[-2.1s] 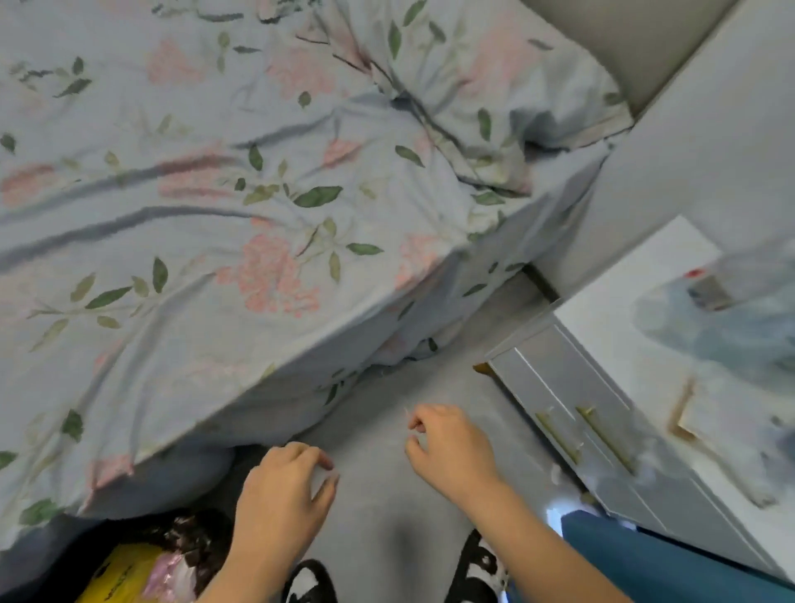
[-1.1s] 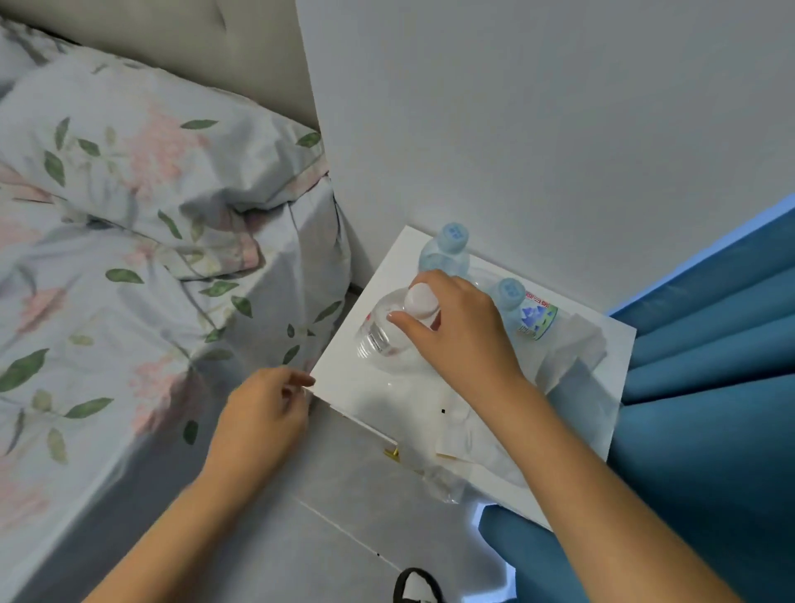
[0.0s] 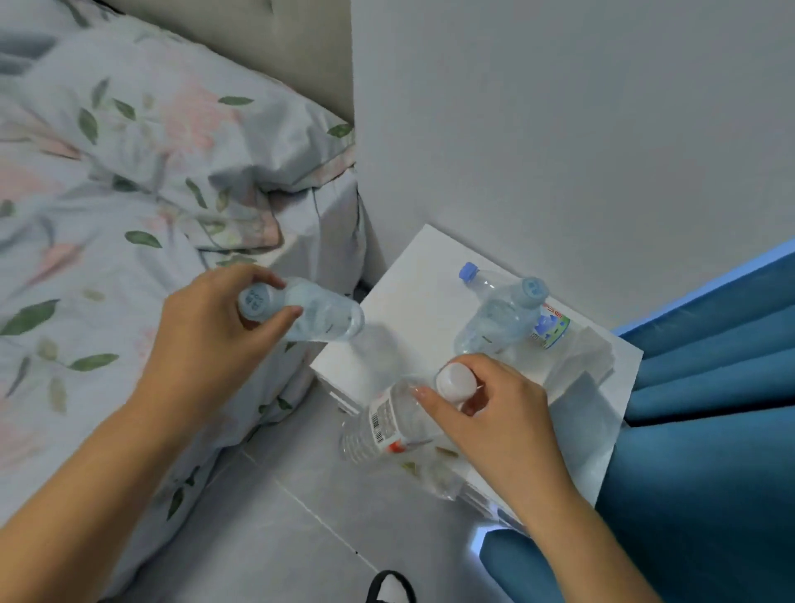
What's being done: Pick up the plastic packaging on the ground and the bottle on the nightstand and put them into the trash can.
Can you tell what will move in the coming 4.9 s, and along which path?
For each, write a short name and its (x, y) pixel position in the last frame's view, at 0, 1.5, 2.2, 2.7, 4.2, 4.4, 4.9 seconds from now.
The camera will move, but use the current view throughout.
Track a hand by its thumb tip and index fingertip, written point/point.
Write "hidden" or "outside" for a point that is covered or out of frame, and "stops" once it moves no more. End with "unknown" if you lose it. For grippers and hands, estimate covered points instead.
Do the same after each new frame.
clear bottle with white cap: (400, 416) outside outside stops
pale blue water bottle: (304, 311) outside outside outside stops
pale blue water bottle: (502, 318) hidden hidden hidden (488, 322) (430, 311) (348, 365)
left hand: (304, 311)/(290, 292) outside outside outside (365, 435)/(365, 406) (407, 402)/(374, 330) (383, 386)/(342, 353)
right hand: (415, 393)/(444, 387) outside outside outside (492, 286)/(504, 272) (438, 264)/(449, 247) (474, 297)/(499, 256)

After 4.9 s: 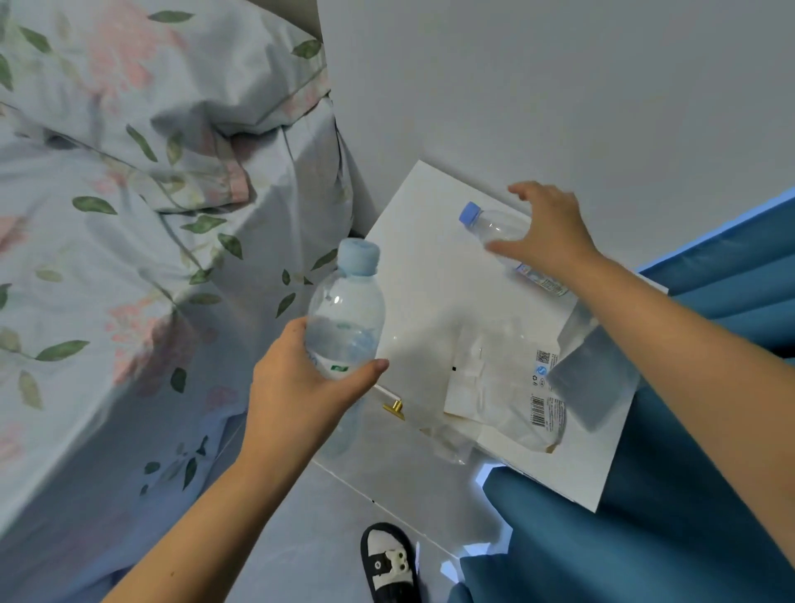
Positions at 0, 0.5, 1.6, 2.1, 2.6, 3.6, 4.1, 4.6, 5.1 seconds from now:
pale blue water bottle: (344, 333) (294, 354) outside outside outside outside stops
blue-capped bottle with colorful label: (519, 251) (396, 220) hidden outside outside outside stops
left hand: (385, 360)/(334, 323) (329, 364)/(284, 342) outside outside outside outside outside (334, 547)/(317, 529) (482, 474)/(466, 449)
right hand: (484, 244)/(511, 192) (401, 219)/(437, 177) outside outside outside outside outside (421, 441)/(424, 393) (590, 380)/(620, 340)

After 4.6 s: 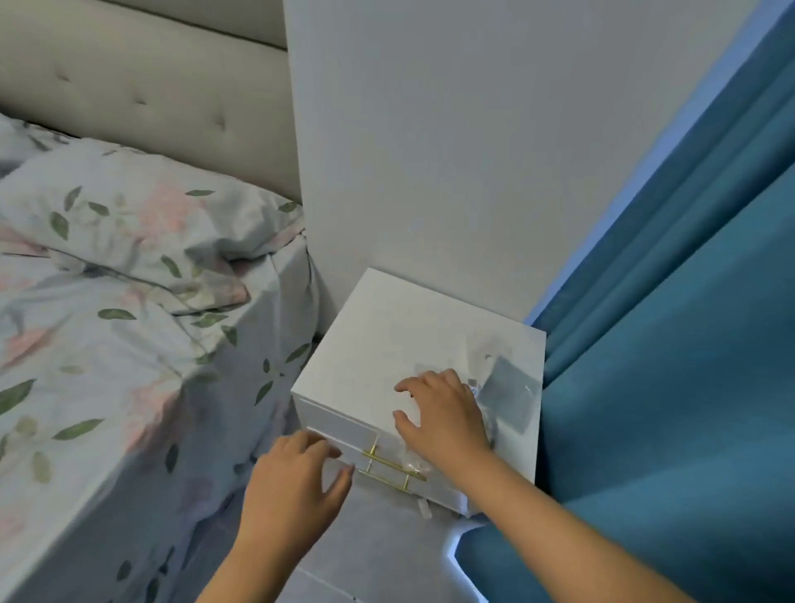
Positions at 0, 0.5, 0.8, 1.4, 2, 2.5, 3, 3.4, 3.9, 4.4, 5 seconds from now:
rectangular clear plastic sleeve: (508, 393) (508, 379) (508, 389) (520, 408) (517, 351) (462, 343) (433, 344) (312, 369) outside hidden outside
white card with hole: (486, 357) (486, 357) (486, 357) (486, 357) (486, 357) (490, 360) (490, 368) (393, 342) outside outside outside
left hand: (348, 479)/(334, 480) (440, 438)/(428, 429) (443, 410)/(432, 398) (470, 391)/(459, 378) (500, 375)/(484, 373) (443, 368)/(441, 379) (416, 370)/(417, 383) (313, 396)/(314, 399) outside outside outside
right hand: (396, 403)/(395, 379) (506, 388)/(519, 360) (500, 401)/(522, 363) (519, 416)/(538, 388) (510, 352)/(506, 343) (476, 364)/(516, 350) (484, 361)/(501, 352) (396, 321)/(396, 324) outside outside outside

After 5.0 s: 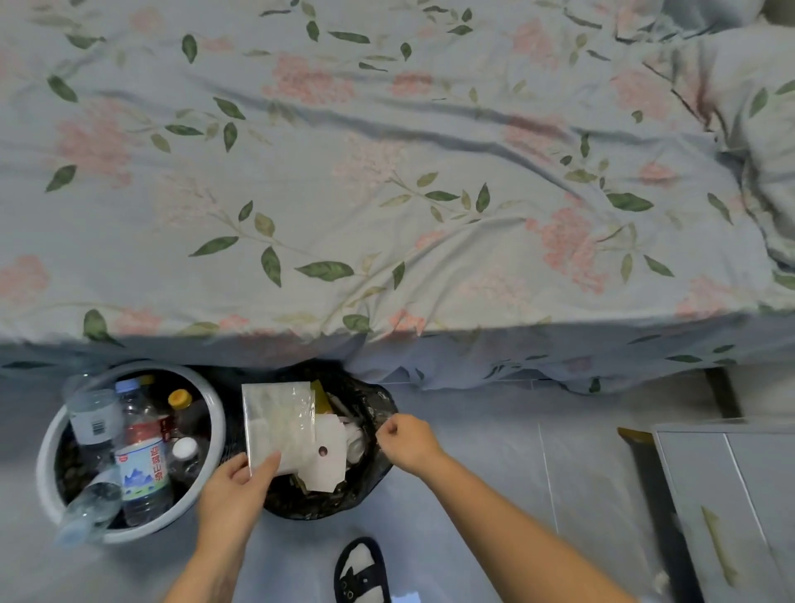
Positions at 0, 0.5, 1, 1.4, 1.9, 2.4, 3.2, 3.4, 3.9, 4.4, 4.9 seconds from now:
rectangular clear plastic sleeve: (280, 425) (383, 412) hidden hidden hidden hidden hidden hidden hidden hidden hidden
white pouch with barcode: outside outside outside outside outside outside outside outside outside (478, 416) (382, 491)
crinkled clear plastic bag: outside outside outside outside outside outside outside outside outside (408, 385) (360, 488)
left hand: (279, 451)/(257, 452) (437, 424)/(439, 429) outside outside outside outside outside outside outside (461, 424)/(443, 376) (337, 498)/(347, 499)
right hand: (386, 432)/(387, 445) (517, 441)/(515, 457) outside outside outside outside outside outside (764, 462)/outside (518, 420)/(507, 380) (386, 453)/(365, 450)

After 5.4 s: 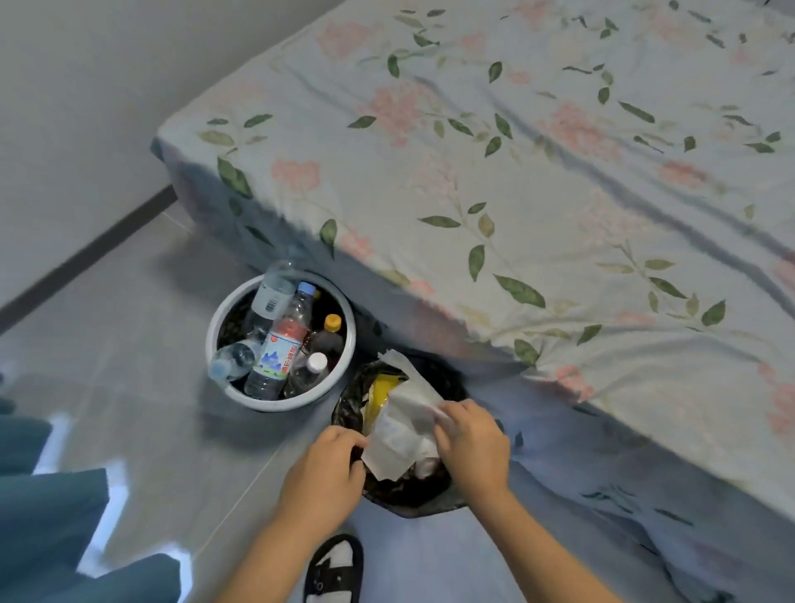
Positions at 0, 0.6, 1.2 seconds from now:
white pouch with barcode: (405, 425) (386, 416) (386, 421)
crinkled clear plastic bag: (402, 410) (373, 407) (373, 413)
left hand: (361, 452)/(370, 433) (343, 434)/(354, 424) (350, 476)/(357, 459)
right hand: (436, 425)/(436, 415) (386, 465)/(383, 444) (391, 454)/(383, 451)

